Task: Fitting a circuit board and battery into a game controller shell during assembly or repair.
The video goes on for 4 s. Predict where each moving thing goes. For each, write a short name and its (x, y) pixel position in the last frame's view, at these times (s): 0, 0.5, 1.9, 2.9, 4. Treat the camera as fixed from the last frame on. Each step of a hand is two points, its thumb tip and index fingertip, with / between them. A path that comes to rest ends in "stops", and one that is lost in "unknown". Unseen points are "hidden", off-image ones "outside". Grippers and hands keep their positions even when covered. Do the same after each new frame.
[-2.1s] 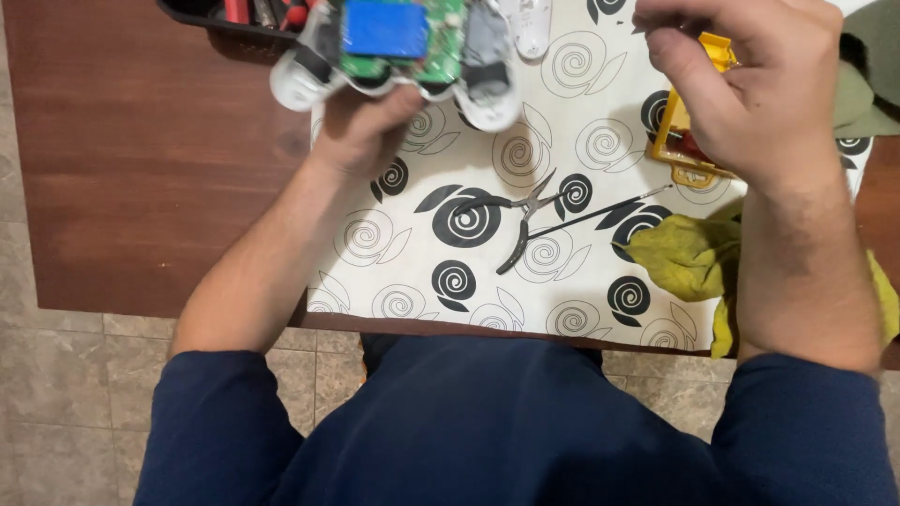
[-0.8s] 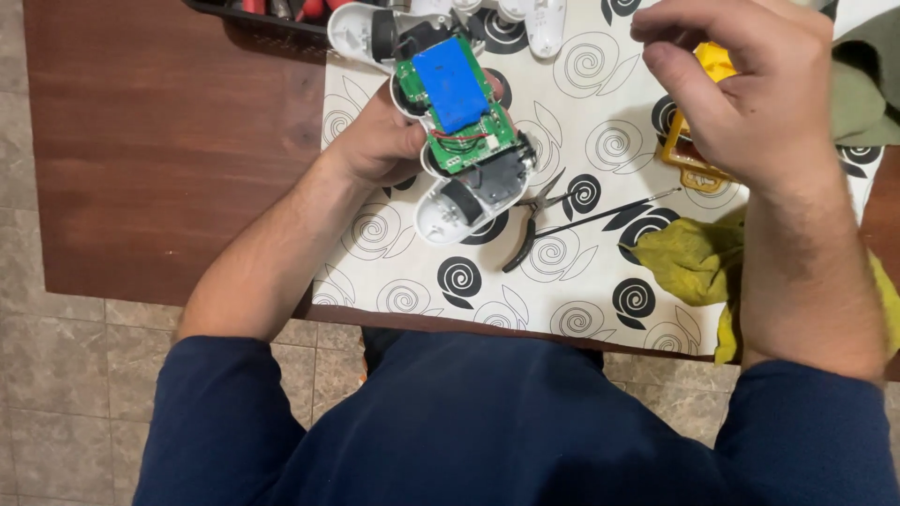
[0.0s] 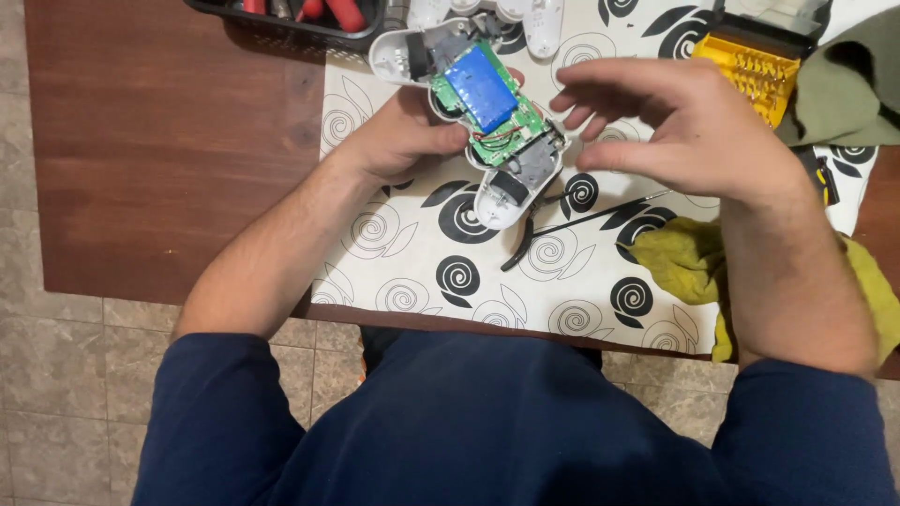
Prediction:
open white controller shell with green circuit board and blue battery: (481, 101) (501, 87) (508, 126) (517, 119) (516, 119)
left hand: (468, 137)/(507, 86) (493, 123)/(509, 91) (520, 149)/(553, 108) (498, 138)/(530, 109) (493, 138)/(534, 109)
right hand: (576, 168)/(557, 75) (566, 155)/(545, 92) (554, 143)/(539, 107) (548, 142)/(553, 130) (546, 140)/(542, 132)

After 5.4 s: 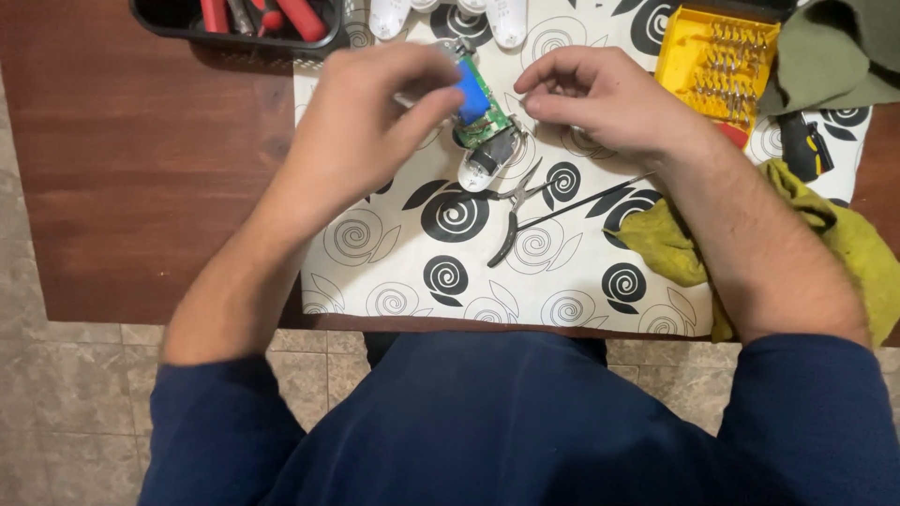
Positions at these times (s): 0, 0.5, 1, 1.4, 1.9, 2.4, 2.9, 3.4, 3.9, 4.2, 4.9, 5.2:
open white controller shell with green circuit board and blue battery: (472, 101) (461, 100) (470, 94) (481, 94) (506, 91) (533, 125) (550, 159) (523, 152) (505, 129) (507, 129) (489, 148) (466, 157)
left hand: (463, 92)/(460, 92) (434, 142)/(434, 121) (457, 144)/(447, 101) (470, 143)/(459, 102) (484, 154)/(469, 93) (509, 174)/(501, 98) (550, 200)/(555, 101) (530, 187)/(538, 108) (515, 164)/(521, 89) (517, 162)/(523, 94) (484, 185)/(494, 100) (458, 201)/(474, 113)
right hand: (525, 107)/(516, 95) (498, 96)/(498, 104) (509, 90)/(508, 93) (500, 90)/(504, 97) (514, 108)/(515, 108) (542, 141)/(528, 133) (557, 181)/(564, 174) (554, 157)/(551, 127) (538, 145)/(532, 111) (535, 149)/(530, 114) (714, 78)/(691, 25) (646, 91)/(621, 79)

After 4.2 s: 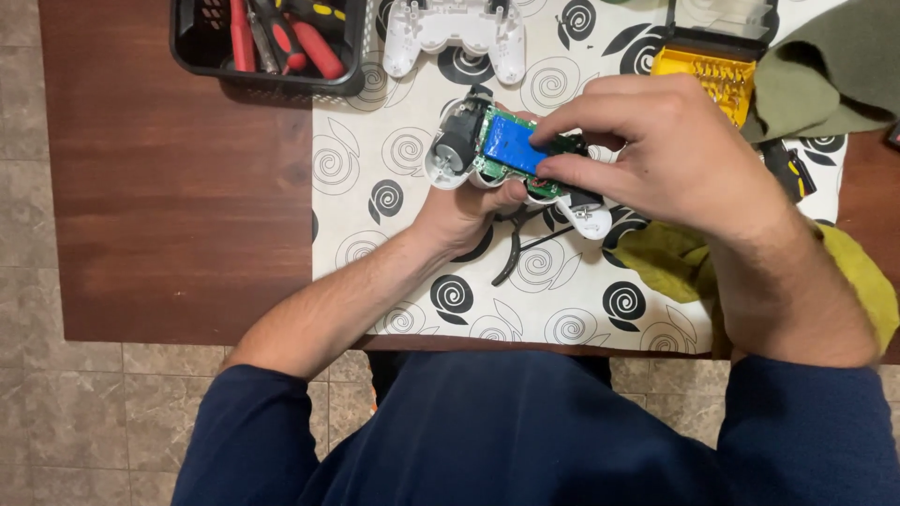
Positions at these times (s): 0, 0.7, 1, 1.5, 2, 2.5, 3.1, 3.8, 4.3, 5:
open white controller shell with green circuit board and blue battery: (516, 152) (494, 171) (471, 181) (478, 191) (482, 189) stops
small black shoulder button: hidden hidden (622, 127) (597, 160) (595, 157) (587, 168) (589, 169) (603, 162) (597, 152) (586, 170)
left hand: (523, 184)/(527, 125) (493, 206)/(500, 130) (468, 220)/(484, 141) (473, 228)/(487, 148) (474, 227)/(492, 141) (478, 224)/(493, 142) (479, 226)/(496, 143) (482, 226)/(501, 145) stops
right hand: (539, 172)/(534, 141) (697, 110)/(674, 65) (636, 120)/(614, 111) (588, 183)/(601, 159) (593, 162)/(603, 157) (583, 185)/(597, 161) (593, 185)/(588, 156) (600, 178)/(596, 152) (603, 147)/(599, 149) (596, 170)/(590, 147)

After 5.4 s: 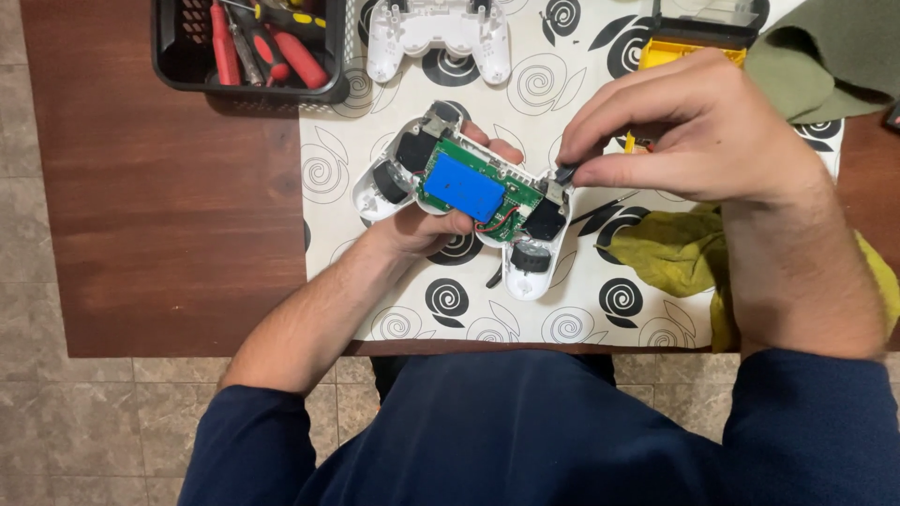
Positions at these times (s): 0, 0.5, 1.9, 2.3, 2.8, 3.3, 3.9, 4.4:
open white controller shell with green circuit board and blue battery: (471, 190) (471, 190) (473, 191) (475, 190) (475, 187) (485, 175) (492, 186) (491, 181)
small black shoulder button: (564, 174) (561, 167) (560, 182) (559, 179) (564, 176) (557, 133) stops
left hand: (467, 226)/(485, 144) (464, 226)/(485, 144) (468, 225)/(490, 143) (470, 224)/(492, 143) (471, 220)/(489, 140) (492, 205)/(476, 132) (491, 219)/(481, 147) (499, 211)/(484, 140)
right hand: (570, 182)/(567, 158) (573, 169)/(568, 164) (575, 199)/(566, 179) (580, 204)/(563, 188) (579, 173)/(564, 150) (572, 170)/(548, 125) (578, 172)/(554, 129) (578, 163)/(554, 127)

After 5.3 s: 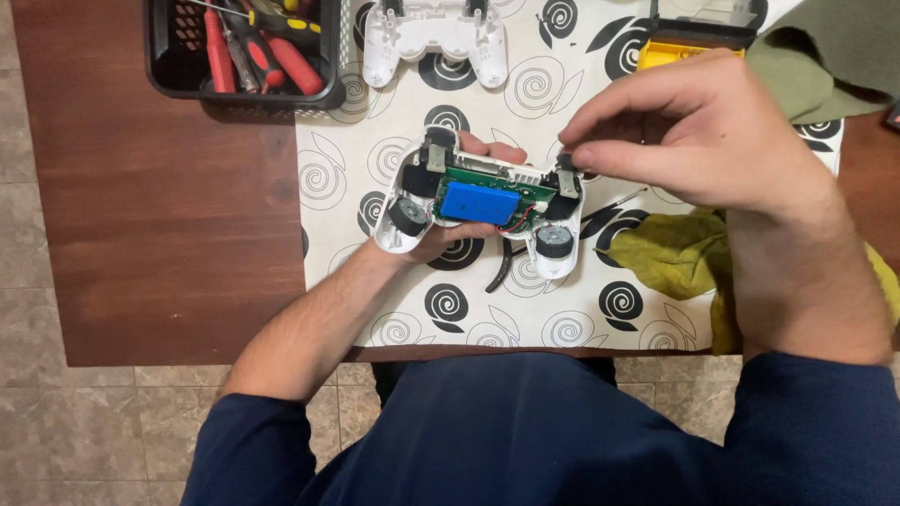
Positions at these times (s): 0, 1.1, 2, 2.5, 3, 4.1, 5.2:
open white controller shell with green circuit board and blue battery: (485, 198) (480, 178) (447, 144) (452, 148) (461, 154) (460, 165) (463, 165)
small black shoulder button: (568, 160) (558, 138) (503, 130) (499, 133) (497, 137) hidden hidden
left hand: (490, 230)/(484, 156) (485, 207)/(476, 133) (433, 183)/(420, 144) (480, 165)/(479, 86) (468, 172)/(478, 133) (472, 170)/(492, 149) (476, 167)/(499, 145)
right hand: (572, 163)/(565, 138) (555, 175)/(551, 113) (502, 146)/(495, 123) (497, 152)/(490, 125) (501, 148)/(496, 123) (502, 144)/(496, 136) (507, 142)/(497, 138)

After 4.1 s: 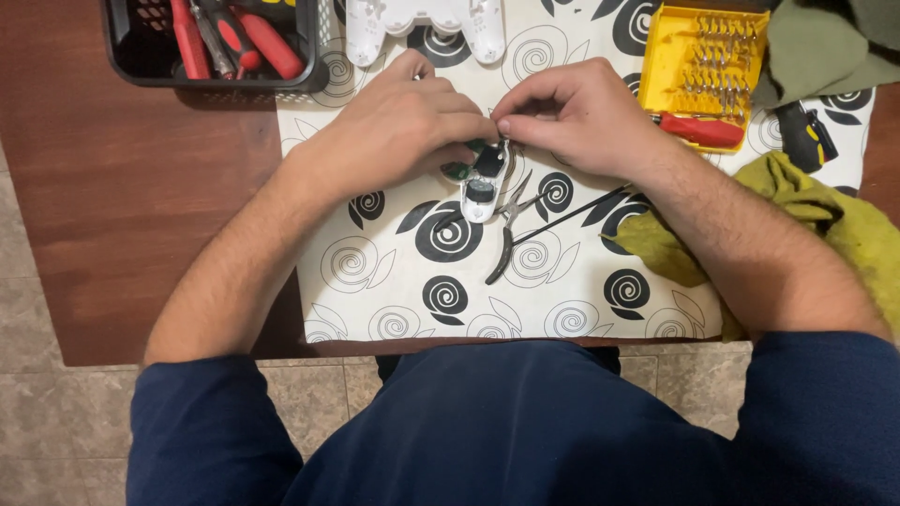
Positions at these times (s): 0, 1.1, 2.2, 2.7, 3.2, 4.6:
open white controller shell with green circuit board and blue battery: (457, 152) (459, 151) (461, 153) (469, 111) (506, 95) (506, 74)
small black shoulder button: hidden hidden (505, 134) (502, 98) (530, 78) (540, 53)
left hand: (470, 157)/(491, 134) (475, 153)/(499, 129) (489, 148)/(490, 136) (479, 124)/(489, 74) (497, 66)/(510, 59) (513, 95)/(511, 40)
right hand: (502, 127)/(495, 119) (507, 125)/(497, 121) (511, 138)/(500, 124) (510, 132)/(505, 77) (506, 106)/(524, 70) (509, 112)/(526, 54)

